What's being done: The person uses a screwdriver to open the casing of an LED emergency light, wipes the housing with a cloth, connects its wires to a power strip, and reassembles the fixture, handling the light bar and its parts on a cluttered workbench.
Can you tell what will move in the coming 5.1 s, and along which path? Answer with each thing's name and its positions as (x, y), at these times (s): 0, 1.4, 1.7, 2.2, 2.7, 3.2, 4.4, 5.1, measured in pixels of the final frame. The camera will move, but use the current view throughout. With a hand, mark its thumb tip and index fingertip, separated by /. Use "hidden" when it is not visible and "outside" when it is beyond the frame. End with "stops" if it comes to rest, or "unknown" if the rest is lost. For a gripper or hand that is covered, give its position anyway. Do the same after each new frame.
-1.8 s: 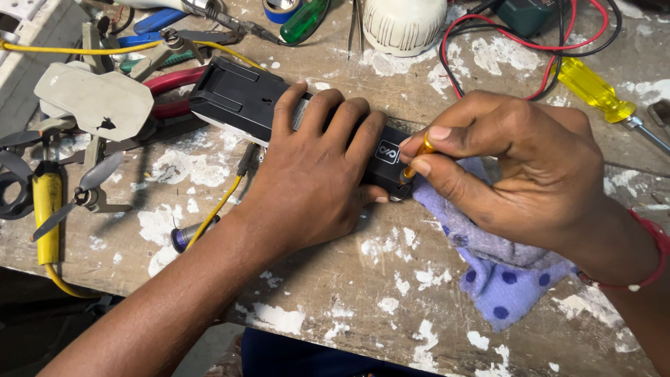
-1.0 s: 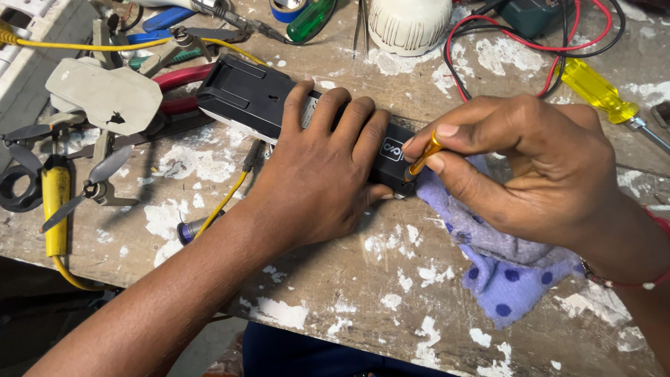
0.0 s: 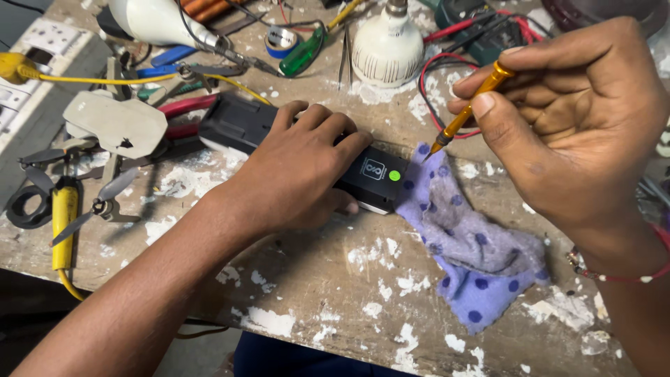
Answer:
black and white LED emergency light: (301, 152) (289, 85) (313, 80) (292, 95) (314, 118) (353, 162) (323, 146) (301, 127)
small gold precision screwdriver: (468, 109) hidden (448, 210) stops
purple polka-dot cloth: (469, 241) (465, 143) (410, 102) (381, 125) (394, 170) (388, 182) (356, 199) (340, 238)
left hand: (346, 211)/(364, 136) (382, 106)/outside (371, 82)/outside (349, 105)/(268, 10) (372, 131)/(311, 35) (313, 25)/(370, 106) (239, 50)/(312, 42) (240, 17)/(301, 39)
right hand: (489, 89)/(524, 54) (501, 95)/(515, 105) outside/(485, 16) outside outside/(439, 33) (397, 42)/(416, 48) (351, 127)/(339, 96) (359, 144)/(362, 159)

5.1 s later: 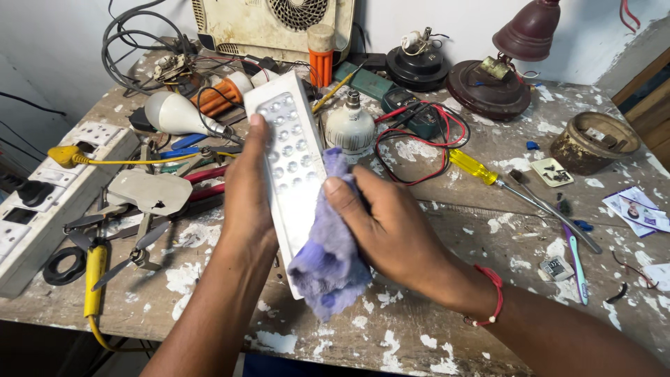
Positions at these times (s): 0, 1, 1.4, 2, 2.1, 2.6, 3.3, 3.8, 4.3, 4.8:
black and white LED emergency light: (295, 183) (323, 236) (325, 211) (316, 184) (315, 179) (272, 182) (326, 190) (317, 182) (323, 180) (340, 188)
purple polka-dot cloth: (330, 246) (357, 154) (340, 239) (365, 244) stops
left hand: (256, 118)/(292, 128) (325, 161)/(354, 169) (319, 153)/(337, 137) (289, 128)/(284, 97) (280, 125)/(263, 100) (230, 166)/(212, 132) (337, 205)/(308, 150) (325, 207)/(303, 166) (298, 198)/(277, 159) (321, 215)/(289, 163)
right hand: (337, 185)/(339, 199) (364, 103)/(378, 102) (340, 209)/(339, 189) (362, 196)/(365, 178) (365, 196)/(367, 181) (321, 257)/(329, 187) (379, 226)/(359, 168) (345, 216)/(346, 162) (378, 207)/(383, 149) (408, 216)/(417, 151)

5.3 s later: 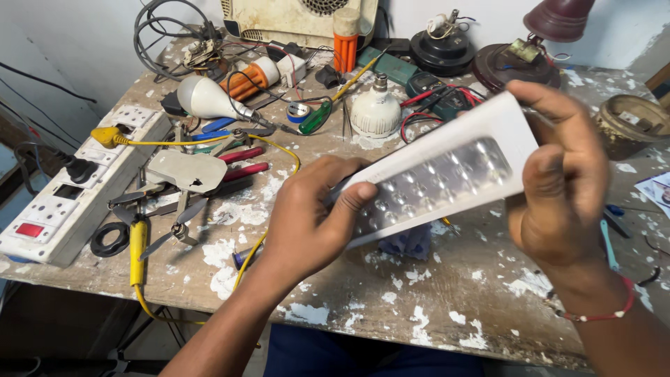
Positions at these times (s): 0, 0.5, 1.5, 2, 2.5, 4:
black and white LED emergency light: (419, 178) (407, 206) (408, 252) (405, 202) (493, 204) (437, 167)
left hand: (370, 185)/(363, 171) (380, 191)/(409, 223) (371, 211)/(435, 238) (391, 202)/(413, 208) (465, 198)/(462, 199) (383, 175)/(375, 139)
right hand: (537, 162)/(519, 96) (442, 200)/(434, 155) (452, 265)/(452, 215) (427, 303)/(448, 229) (541, 251)/(505, 234) (475, 220)/(485, 169)

